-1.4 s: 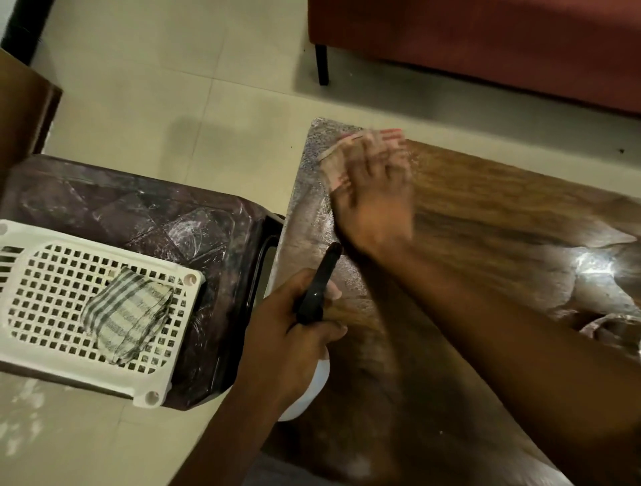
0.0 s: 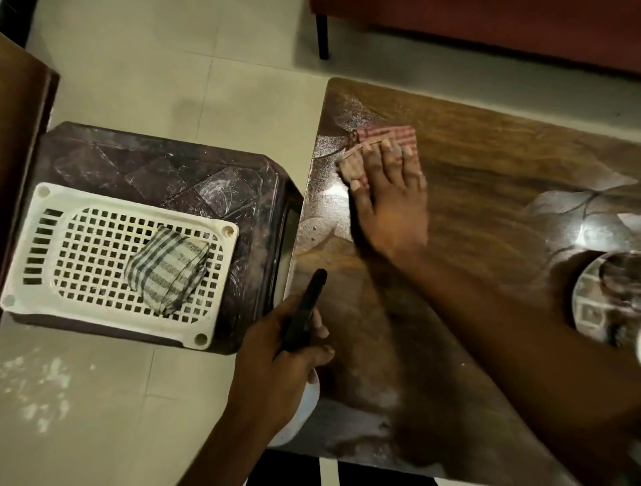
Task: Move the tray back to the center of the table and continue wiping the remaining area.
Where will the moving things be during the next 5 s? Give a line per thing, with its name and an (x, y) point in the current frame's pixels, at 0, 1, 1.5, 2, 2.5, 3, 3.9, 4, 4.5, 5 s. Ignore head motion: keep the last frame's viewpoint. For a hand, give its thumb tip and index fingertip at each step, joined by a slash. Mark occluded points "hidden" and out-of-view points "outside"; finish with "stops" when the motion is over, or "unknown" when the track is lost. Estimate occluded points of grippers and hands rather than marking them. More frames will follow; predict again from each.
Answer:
red checkered cloth: (379, 157) (424, 392) (386, 430) (402, 456) (375, 395) (274, 409) (311, 478) outside hidden hidden
white spray bottle with black nozzle: (296, 371) outside outside outside outside outside outside outside hidden hidden
left hand: (326, 359)/(326, 326) outside/(366, 478) outside outside outside outside outside outside unknown
right hand: (353, 191)/(364, 156) (435, 425)/(432, 383) (368, 476)/(371, 430) (356, 484)/(378, 442) (384, 407)/(387, 365) (289, 434)/(271, 400) outside/(308, 469) outside/(331, 481) outside unknown

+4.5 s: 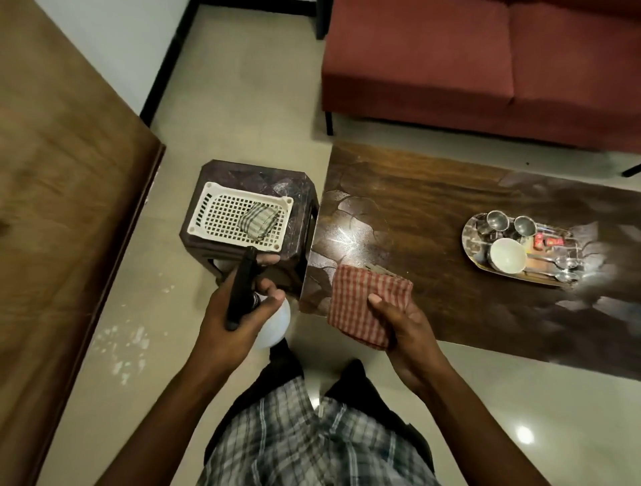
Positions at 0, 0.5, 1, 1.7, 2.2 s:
red checkered cloth: (368, 305) (253, 268) (211, 193) (249, 214) (225, 192)
white spray bottle with black nozzle: (255, 309) (80, 259) (107, 163) (198, 185) (176, 177)
left hand: (278, 297)/(277, 269) (146, 242)/(138, 213) (155, 183)/(145, 158) (212, 203)/(209, 178) (160, 120)/(155, 89)
right hand: (371, 299)/(372, 281) (264, 255)/(275, 242) (225, 191)/(239, 185) (256, 215)/(262, 213) (243, 140)/(266, 125)

